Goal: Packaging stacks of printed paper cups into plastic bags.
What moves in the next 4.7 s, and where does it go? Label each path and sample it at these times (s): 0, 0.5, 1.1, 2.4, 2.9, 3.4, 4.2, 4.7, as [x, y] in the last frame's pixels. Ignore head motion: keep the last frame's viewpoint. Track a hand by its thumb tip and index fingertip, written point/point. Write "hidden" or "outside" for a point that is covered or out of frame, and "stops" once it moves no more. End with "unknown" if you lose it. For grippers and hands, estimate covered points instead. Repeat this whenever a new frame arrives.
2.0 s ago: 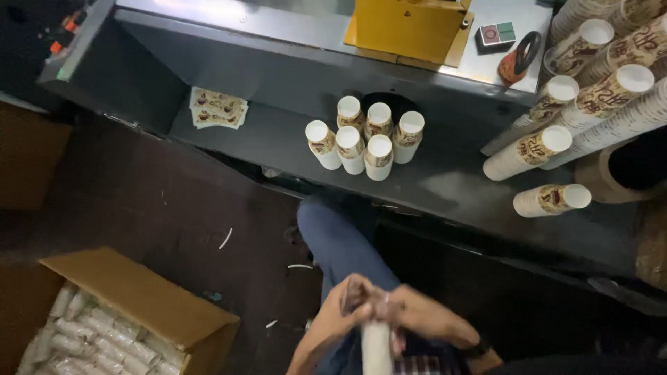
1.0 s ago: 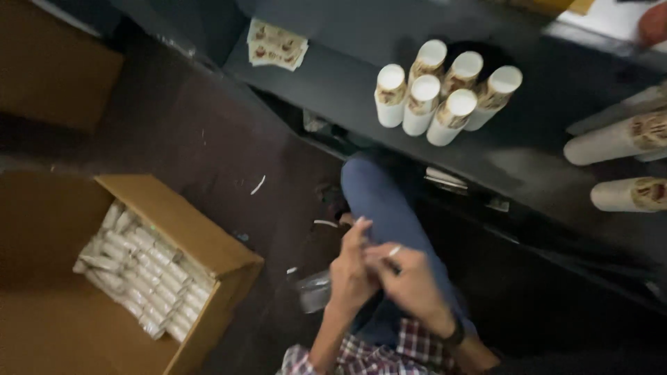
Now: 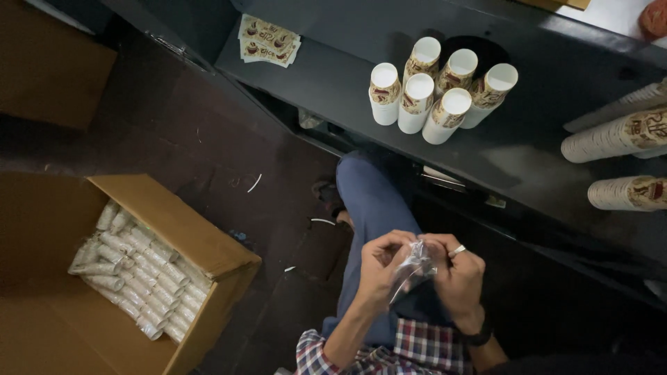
clear plastic bag: [413, 269] [390, 304] [427, 171] [400, 291] hidden hidden hidden hidden
short stack of paper cups: [446, 116] [446, 116] [446, 116] [403, 299] hidden hidden hidden hidden
long stack of paper cups: hidden hidden hidden hidden hidden hidden [358, 315] [653, 117]
left hand: [410, 248]/[415, 249] [411, 261]/[412, 266] [443, 147]/[448, 141] unknown
right hand: [430, 239]/[427, 235] [416, 271]/[418, 279] [489, 127]/[492, 121] [395, 296]/[385, 267] unknown

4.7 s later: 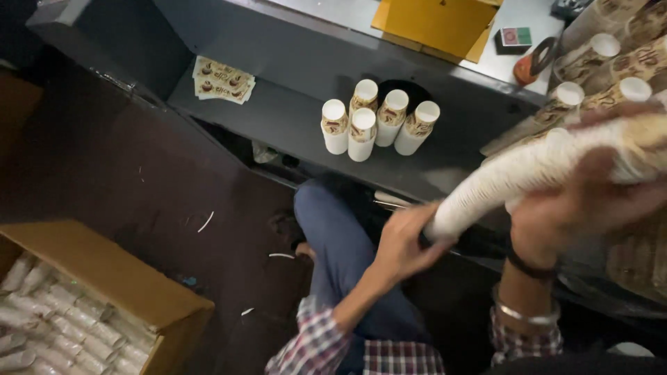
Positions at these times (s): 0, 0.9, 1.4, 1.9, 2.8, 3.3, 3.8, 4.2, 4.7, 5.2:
long stack of paper cups: [547, 167] [450, 119] [464, 161] [460, 153] [570, 196] [612, 174] [555, 134] [519, 142] [504, 149] [522, 194]
short stack of paper cups: [555, 206] [555, 206] [555, 206] [555, 206] [555, 206] [570, 170] hidden hidden hidden hidden
medium stack of paper cups: [542, 142] [542, 142] [542, 142] [542, 142] [542, 142] [542, 142] [498, 165] hidden hidden hidden
short stack of paper cups: hidden hidden hidden [446, 177] [378, 156] [385, 156] stops
left hand: [447, 236]/[438, 200] [450, 165]/[422, 146] [454, 198]/[438, 169] [464, 189]/[440, 165] [389, 178]/[362, 167] [384, 186]/[370, 177] [482, 198]/[464, 162] [477, 183]/[452, 163] [475, 181]/[447, 162] [468, 204]/[454, 182]
right hand: [581, 161]/[628, 131] [443, 143]/[474, 115] [469, 184]/[511, 159] [462, 177]/[502, 151] [530, 208]/[579, 206] [567, 183]/[622, 168] [483, 176]/[506, 164] [473, 172]/[507, 145] [489, 170]/[533, 144] [512, 208]/[560, 189]

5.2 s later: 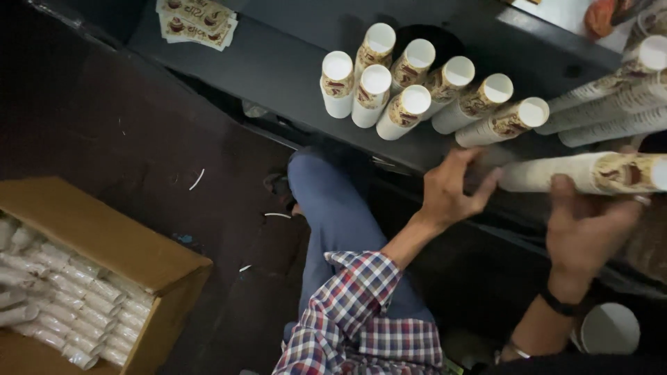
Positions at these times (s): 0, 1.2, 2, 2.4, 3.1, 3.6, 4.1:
long stack of paper cups: [589, 174] [608, 151] outside hidden hidden hidden hidden
tall stack of paper cups: hidden hidden outside outside [539, 134] [566, 151] [537, 167]
short stack of paper cups: hidden [515, 158] [437, 121] [426, 126] stops
left hand: [496, 172]/[483, 146] [515, 176]/[483, 150] [429, 151]/[410, 141] [439, 159]/[426, 151] [463, 169]/[437, 143] [451, 171]/[426, 152] [487, 190]/[467, 160]
right hand: [552, 181]/[620, 159] [562, 164]/[639, 150] outside outside [456, 160]/[485, 132] [534, 170]/[591, 139] [481, 179]/[532, 144]

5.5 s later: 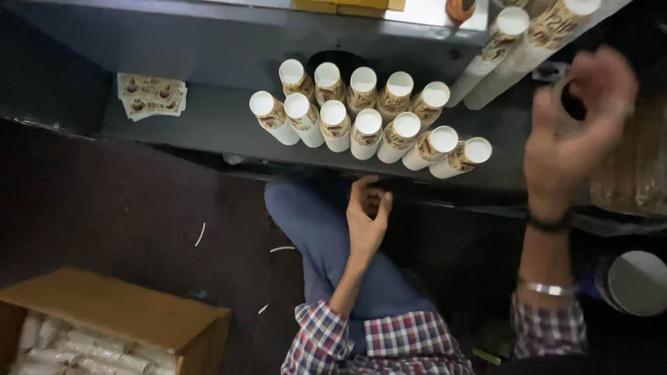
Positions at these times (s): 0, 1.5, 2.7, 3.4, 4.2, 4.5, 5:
short stack of paper cups: [461, 157] [471, 148] [475, 147] [494, 165] [472, 144] [461, 153] [461, 153]
left hand: [389, 194]/[377, 180] [391, 193]/[383, 180] [395, 191]/[388, 180] [398, 192]/[393, 181] [400, 192]/[395, 183] [402, 192]/[396, 183] [408, 193]/[404, 185]
right hand: [536, 99]/[590, 66] [471, 158]/[506, 124] [458, 155]/[484, 132] [472, 174]/[502, 161] [459, 163]/[490, 145] [501, 176]/[536, 152] outside

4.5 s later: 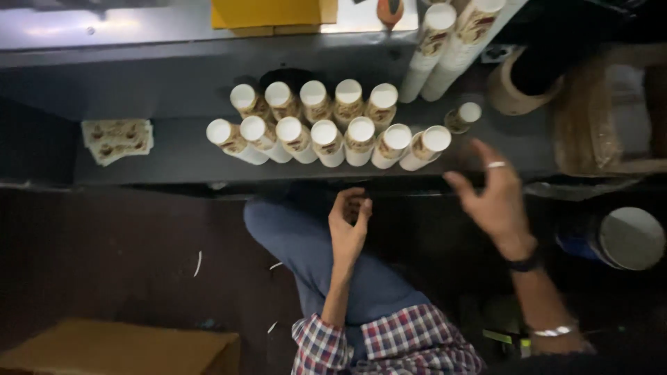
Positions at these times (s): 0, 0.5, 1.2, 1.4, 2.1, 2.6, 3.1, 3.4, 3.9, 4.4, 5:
bunch of clear plastic bags: [628, 120] [626, 92] outside outside [272, 329] [284, 313] [254, 308] [285, 301] [294, 299] [304, 297] [361, 224]
clear plastic bag: hidden hidden hidden hidden hidden hidden hidden hidden hidden [259, 328] [425, 209]
left hand: [369, 201]/[363, 193] [374, 202]/[369, 195] [371, 206]/[367, 197] [382, 227]/[375, 212] [263, 278]/[265, 265] [283, 288]/[290, 273] [288, 284]/[293, 276] [318, 296]/[320, 285] [309, 273]/[312, 260] [326, 277]/[328, 278] [398, 201]/[401, 197]
right hand: [453, 171]/[481, 143] [616, 110]/[623, 134] outside outside/[659, 152] [311, 293]/[295, 286] [311, 315]/[319, 317] [288, 290]/[283, 260] [309, 252]/[310, 252] [316, 263]/[304, 259] [337, 283]/[340, 292] [429, 165]/[428, 168]

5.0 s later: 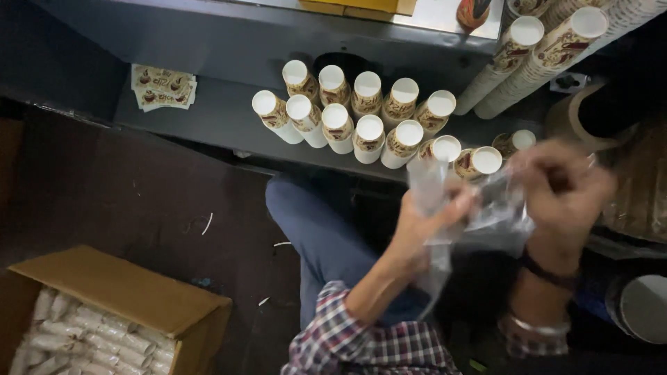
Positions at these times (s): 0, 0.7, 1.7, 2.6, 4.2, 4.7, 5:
short stack of paper cups: [438, 153] [438, 153] [438, 153] [438, 153] [442, 214] [322, 337] [327, 344]
short stack of paper cups: [474, 165] [352, 340] hidden hidden hidden hidden hidden
bunch of clear plastic bags: [429, 214] [377, 247] outside [318, 256] [394, 237] [304, 291] [288, 280]
clear plastic bag: [495, 214] [365, 322] hidden hidden hidden hidden hidden
clear plastic bag: hidden hidden hidden [391, 293] [438, 223] [326, 316] [325, 340]
left hand: [466, 199]/[467, 196] [396, 266]/[392, 264] outside/[136, 370] [333, 265]/[343, 267] [406, 212]/[406, 214] [325, 312]/[326, 299] [317, 307]/[321, 289]
right hand: [512, 168]/[510, 171] [389, 290]/[374, 294] [401, 185]/[387, 199] [385, 269]/[380, 275] [439, 196]/[441, 186] [340, 269]/[331, 285] [301, 311]/[298, 294]

